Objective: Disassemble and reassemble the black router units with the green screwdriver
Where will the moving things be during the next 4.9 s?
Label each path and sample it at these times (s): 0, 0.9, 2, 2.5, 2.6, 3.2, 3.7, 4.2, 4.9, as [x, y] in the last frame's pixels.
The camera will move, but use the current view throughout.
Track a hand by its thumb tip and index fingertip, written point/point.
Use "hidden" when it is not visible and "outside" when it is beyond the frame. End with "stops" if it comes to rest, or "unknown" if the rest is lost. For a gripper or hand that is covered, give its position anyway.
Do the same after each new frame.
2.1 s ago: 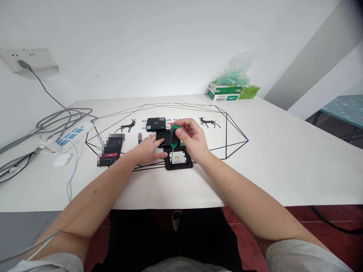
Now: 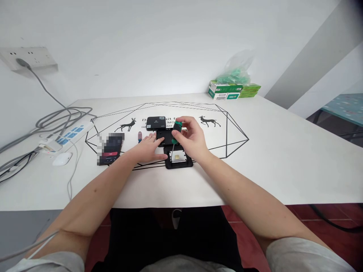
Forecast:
green and black screwdriver: [176, 136] [188, 125] [184, 132] stops
flat black router cover: [179, 157] [179, 157] [176, 158] [171, 157] stops
left hand: [167, 156]/[164, 138] [160, 140]/[160, 143] [174, 164]/[169, 158] [169, 163]/[164, 158] [168, 163]/[164, 157] [170, 163]/[166, 157] [170, 163]/[166, 157] stops
right hand: [173, 131]/[175, 121] [187, 121]/[193, 113] [182, 129]/[182, 120] [181, 129]/[182, 121] [180, 129]/[182, 121] [179, 131]/[180, 123] stops

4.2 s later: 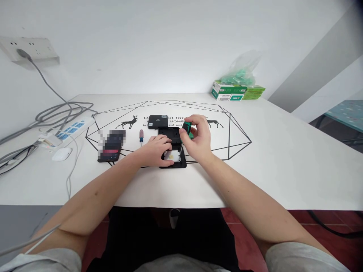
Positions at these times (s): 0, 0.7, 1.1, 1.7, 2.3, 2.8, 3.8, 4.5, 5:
green and black screwdriver: [185, 132] [185, 133] [185, 133] [184, 134] [180, 138] [181, 138] [183, 138] [183, 137] [184, 134]
right hand: [183, 130]/[183, 122] [182, 130]/[183, 122] [182, 130]/[183, 122] [177, 131]/[180, 123] [180, 130]/[180, 129] [178, 133]/[182, 128] [178, 133]/[178, 129] [187, 129]/[179, 124] [188, 126]/[185, 124]

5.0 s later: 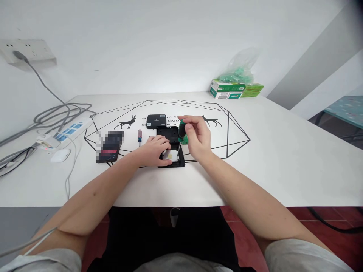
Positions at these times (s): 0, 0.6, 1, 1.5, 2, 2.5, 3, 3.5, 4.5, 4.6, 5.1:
right hand: [185, 125]/[183, 123] [185, 129]/[175, 124] [187, 125]/[185, 123] [187, 127]/[180, 121] [188, 127]/[182, 123] [186, 129]/[183, 120] [194, 126]/[184, 124] [177, 130]/[185, 122] [180, 127]/[182, 120] [173, 131]/[181, 120] [180, 125]/[188, 115]

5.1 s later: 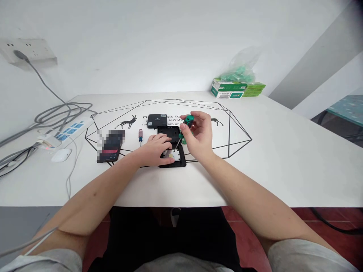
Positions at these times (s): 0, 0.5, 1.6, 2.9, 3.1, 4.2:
green and black screwdriver: [184, 129] [195, 121] [210, 125] [213, 133] stops
left hand: [172, 160]/[169, 153] [160, 139]/[162, 143] [158, 139]/[159, 139] [165, 148]/[166, 145] stops
right hand: [181, 125]/[189, 115] [194, 117]/[206, 108] [204, 127]/[205, 122] [170, 160]/[172, 156] [171, 166]/[171, 156] [175, 160]/[173, 155]

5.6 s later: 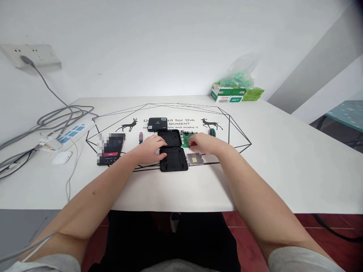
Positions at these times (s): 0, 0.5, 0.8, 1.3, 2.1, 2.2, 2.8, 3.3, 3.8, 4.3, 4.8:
green circuit board: [190, 140] [190, 133] [180, 129] [171, 138] stops
left hand: [165, 154]/[167, 148] [166, 156]/[169, 150] [167, 144]/[165, 136] [166, 145]/[165, 137] [165, 145]/[162, 140] stops
right hand: [194, 150]/[194, 150] [194, 135]/[195, 136] [184, 133]/[186, 134] [173, 143]/[172, 146] [182, 138]/[186, 145] [181, 139]/[184, 146] [176, 143]/[182, 145] [177, 147]/[182, 146] [178, 146]/[183, 148] [177, 146]/[182, 146] [177, 147]/[178, 144]

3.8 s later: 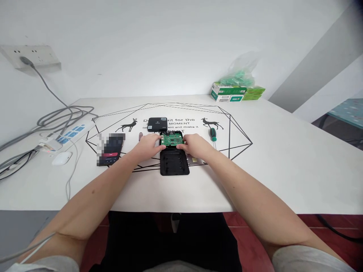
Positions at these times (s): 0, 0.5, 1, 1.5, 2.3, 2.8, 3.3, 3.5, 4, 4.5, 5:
silver metal plate with yellow pad: [195, 159] [195, 159] [195, 159] [195, 159] [195, 158] [194, 158] [187, 152] [178, 157] [173, 160] stops
left hand: [164, 146]/[163, 140] [163, 146]/[163, 140] [162, 146]/[164, 140] [162, 148]/[164, 147] [168, 168]/[166, 155] [167, 171]/[164, 160] [168, 171]/[164, 159] [167, 171]/[164, 160] [168, 169]/[165, 158] [166, 166]/[166, 158] [166, 162]/[165, 154]
right hand: [178, 146]/[183, 148] [177, 146]/[182, 146] [177, 147]/[178, 144] [178, 149]/[179, 148] [195, 168]/[195, 153] [197, 169]/[196, 155] [189, 161]/[187, 150] [181, 165]/[179, 156] [173, 168]/[177, 162] [172, 167]/[174, 159] [205, 137]/[212, 134]

